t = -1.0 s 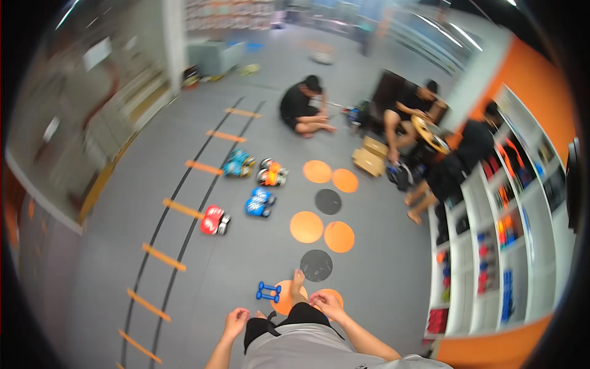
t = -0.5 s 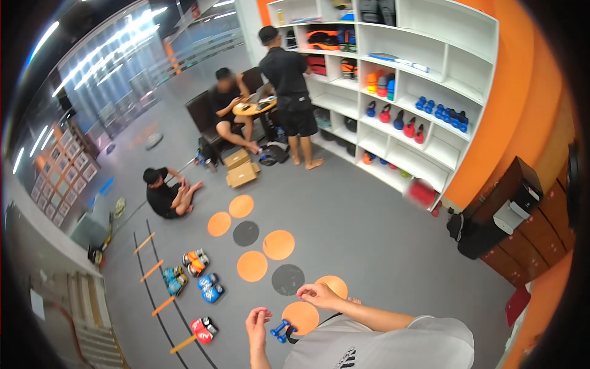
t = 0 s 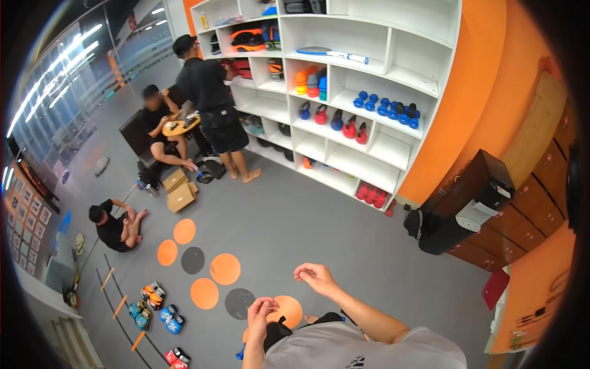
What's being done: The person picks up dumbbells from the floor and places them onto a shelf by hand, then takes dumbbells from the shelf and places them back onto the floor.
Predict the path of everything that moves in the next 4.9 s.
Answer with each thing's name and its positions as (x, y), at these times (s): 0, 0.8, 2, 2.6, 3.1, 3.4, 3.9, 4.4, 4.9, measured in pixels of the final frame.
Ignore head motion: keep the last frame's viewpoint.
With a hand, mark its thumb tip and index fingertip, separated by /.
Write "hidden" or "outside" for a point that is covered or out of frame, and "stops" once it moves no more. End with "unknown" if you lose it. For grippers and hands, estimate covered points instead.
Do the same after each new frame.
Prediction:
blue 2 kg dumbbell: (360, 100) (360, 100) (360, 100) (361, 104) (355, 103) (359, 116) (357, 152) (354, 222) (345, 293)
blue 2 kg dumbbell: (372, 102) (372, 102) (372, 102) (368, 107) (369, 100) (373, 102) (365, 137) (357, 200) (338, 275)
left hand: (267, 301)/(273, 301) (312, 163)/(315, 166) (360, 94)/(359, 92) (365, 97)/(363, 95) (361, 102)/(359, 100) (367, 111)/(365, 109) (362, 141)/(363, 141) (361, 208)/(360, 208) (348, 287)/(347, 284)
right hand: (301, 273)/(297, 273) (363, 182)/(359, 182) (373, 97)/(374, 98) (369, 102)/(374, 102) (363, 101)/(364, 99) (368, 104)/(368, 103) (365, 140)/(364, 137) (363, 208)/(360, 207) (340, 281)/(338, 282)

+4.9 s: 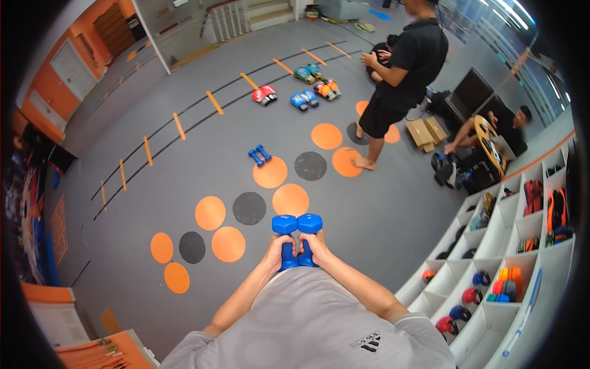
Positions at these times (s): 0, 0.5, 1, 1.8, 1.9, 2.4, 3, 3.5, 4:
blue 2 kg dumbbell: (286, 239) (245, 184) (223, 160) (240, 172) (243, 174) (243, 172) (244, 174) (244, 174) hidden
blue 2 kg dumbbell: (308, 238) (262, 174) (235, 148) (247, 165) (249, 167) (248, 164) (250, 166) (250, 166) hidden
left hand: (291, 239)/(293, 241) (244, 170)/(250, 175) (219, 140)/(221, 143) (238, 161)/(237, 163) (240, 162)/(239, 164) (240, 161)/(240, 164) (205, 93)/(203, 92) (200, 61)/(207, 54) (306, 162)/(321, 156)
right hand: (301, 236)/(301, 234) (248, 165)/(251, 170) (222, 140)/(225, 143) (241, 161)/(241, 161) (242, 162)/(243, 163) (243, 159)/(247, 159) (207, 96)/(206, 92) (214, 68)/(222, 57) (308, 209)/(335, 206)

